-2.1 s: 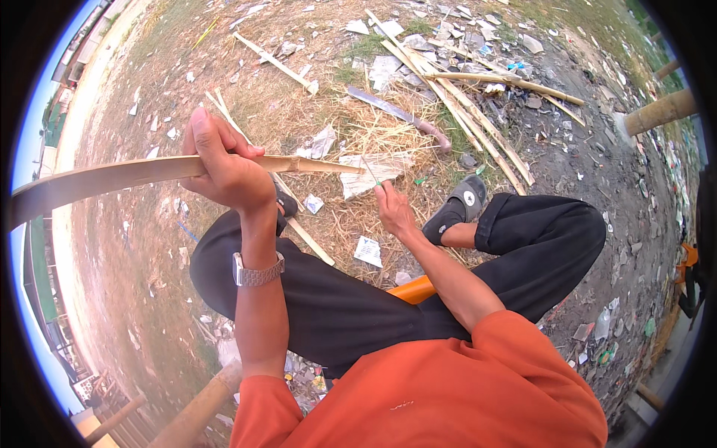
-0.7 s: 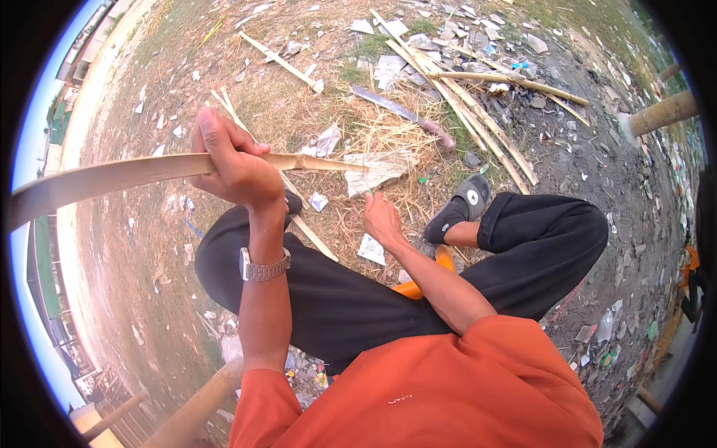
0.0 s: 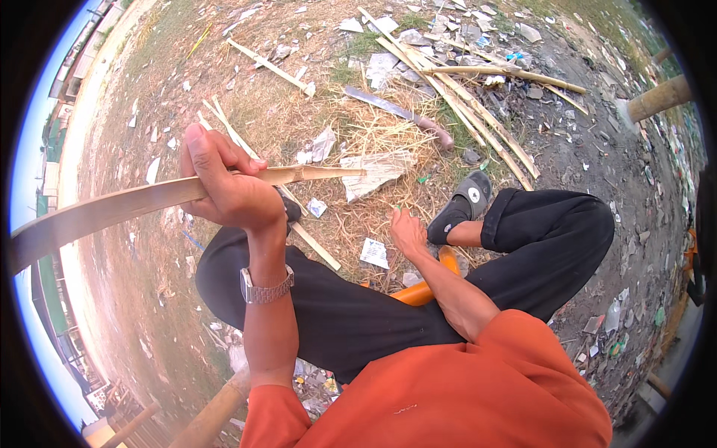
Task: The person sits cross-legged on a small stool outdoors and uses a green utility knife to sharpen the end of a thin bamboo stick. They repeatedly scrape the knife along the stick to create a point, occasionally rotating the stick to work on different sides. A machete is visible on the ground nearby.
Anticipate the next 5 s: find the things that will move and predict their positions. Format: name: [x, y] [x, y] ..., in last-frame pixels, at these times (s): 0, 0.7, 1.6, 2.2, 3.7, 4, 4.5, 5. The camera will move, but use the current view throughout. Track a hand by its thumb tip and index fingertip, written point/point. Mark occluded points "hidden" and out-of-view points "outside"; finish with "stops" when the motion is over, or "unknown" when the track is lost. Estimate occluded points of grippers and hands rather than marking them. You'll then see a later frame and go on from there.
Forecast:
long flat bamboo stick: [270, 176] [278, 175] [286, 184] [264, 181] [260, 145] [252, 141] [227, 184] [246, 156]
green utility knife: [395, 209] [380, 196] [381, 197] [349, 181] [372, 175] [340, 172] [385, 157] [429, 209]
left hand: [181, 118]/[227, 150] [179, 140]/[211, 182] [189, 140]/[225, 180] [173, 137]/[212, 167] [175, 96]/[216, 107] [157, 120]/[213, 104] [107, 203]/[167, 169] [135, 161]/[173, 96]
right hand: [390, 195]/[394, 202] [370, 194]/[372, 202] [381, 195]/[386, 202] [351, 187]/[359, 191] [377, 180]/[374, 181] [341, 180]/[339, 183] [382, 163]/[386, 164] [434, 146]/[442, 135]

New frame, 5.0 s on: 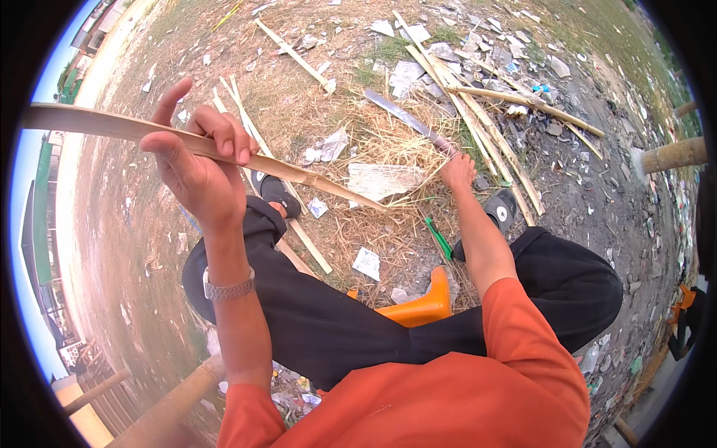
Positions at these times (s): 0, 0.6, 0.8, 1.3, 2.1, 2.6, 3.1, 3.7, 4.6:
long flat bamboo stick: [258, 162] [222, 159] [227, 155] [234, 159] [233, 171] [212, 164] [235, 166] [226, 164] [250, 191]
green utility knife: [435, 233] [435, 233] [435, 233] [435, 233] [435, 233] [435, 233] [431, 222] [413, 176] [339, 215]
machete with brown handle: [414, 122] [427, 130] [454, 125] [382, 194] [383, 185] [384, 199] [439, 146] stops
left hand: [136, 154]/[188, 82] [94, 183]/[156, 88] [112, 148]/[179, 79] [114, 132]/[190, 94] [109, 156]/[177, 138] [94, 177]/[157, 132] [133, 138]/[151, 116] [131, 134]/[156, 108] [122, 194]/[173, 178]
right hand: [447, 166]/[457, 156] [453, 155]/[454, 159] [478, 142]/[484, 149] [392, 231]/[403, 233] [397, 231]/[404, 235] [403, 241]/[409, 241] [435, 224]/[442, 216] [409, 179]/[408, 183] [335, 219]/[347, 225]

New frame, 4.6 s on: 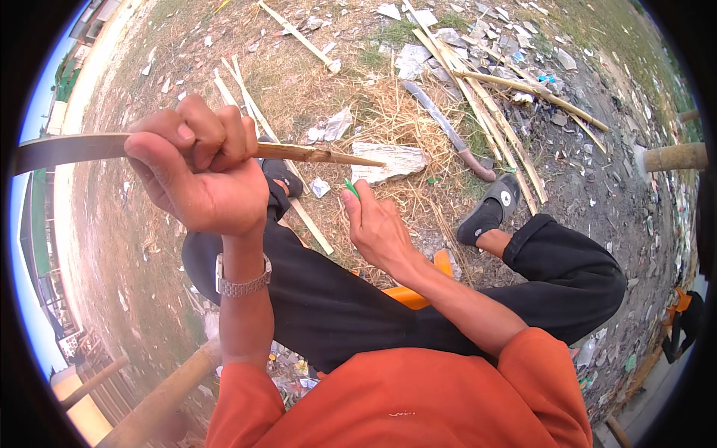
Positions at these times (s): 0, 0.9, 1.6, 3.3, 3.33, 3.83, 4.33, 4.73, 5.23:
long flat bamboo stick: [264, 150] [266, 156] [313, 182] [316, 166] [315, 169] [285, 145] [278, 137] [273, 137] [251, 137]
green utility knife: [351, 187] [426, 198] [389, 192] [384, 178] [376, 177] [405, 201] [374, 158] stops
left hand: [123, 151]/[181, 133] [143, 132]/[198, 121] [146, 191]/[220, 169] [158, 157]/[227, 147] [158, 161]/[227, 151] [135, 151]/[200, 127] [133, 121]/[198, 103] [134, 118]/[195, 104] [128, 124]/[183, 101]
right hand: [345, 194]/[355, 200] [402, 172]/[400, 195] [368, 197]/[378, 197] [368, 180]/[378, 183] [364, 180]/[374, 182] [399, 206]/[405, 207] [369, 164]/[378, 166] [375, 162]/[383, 164] [375, 157]/[382, 163]

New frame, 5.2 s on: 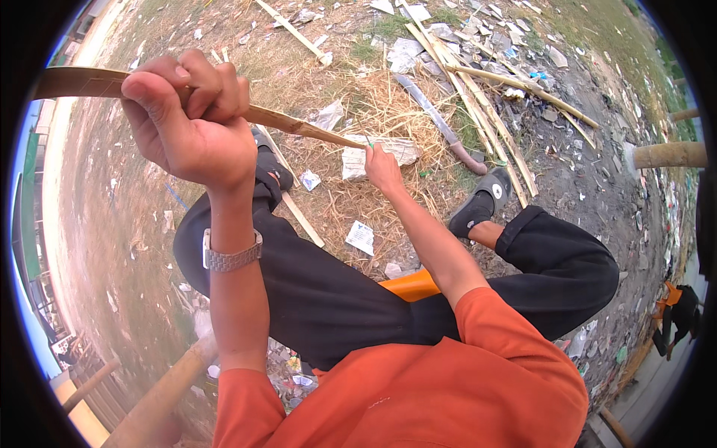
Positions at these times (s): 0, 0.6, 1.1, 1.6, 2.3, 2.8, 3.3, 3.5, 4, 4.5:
long flat bamboo stick: [255, 114] [256, 112] [265, 147] [278, 143] [276, 146] [284, 137] [282, 133] [281, 139] [287, 144] [298, 150]
green utility knife: [371, 146] [394, 131] [351, 159] [361, 171] [343, 160] [361, 154] [376, 149] [346, 151] [352, 166] [361, 173]
left hand: [120, 95]/[183, 73] [133, 68]/[194, 58] [131, 133]/[193, 115] [132, 132]/[197, 116] [135, 135]/[198, 117] [137, 123]/[200, 124] [135, 117]/[200, 102] [132, 129]/[198, 117] [135, 139]/[194, 127] [132, 135]/[200, 132]
right hand: [368, 147]/[374, 154] [388, 135]/[393, 144] [343, 172]/[355, 176] [350, 176]/[358, 177] [345, 171]/[355, 174] [359, 167]/[368, 169] [374, 155]/[377, 156] [342, 166]/[351, 164] [349, 178]/[357, 177] [353, 178]/[363, 179]

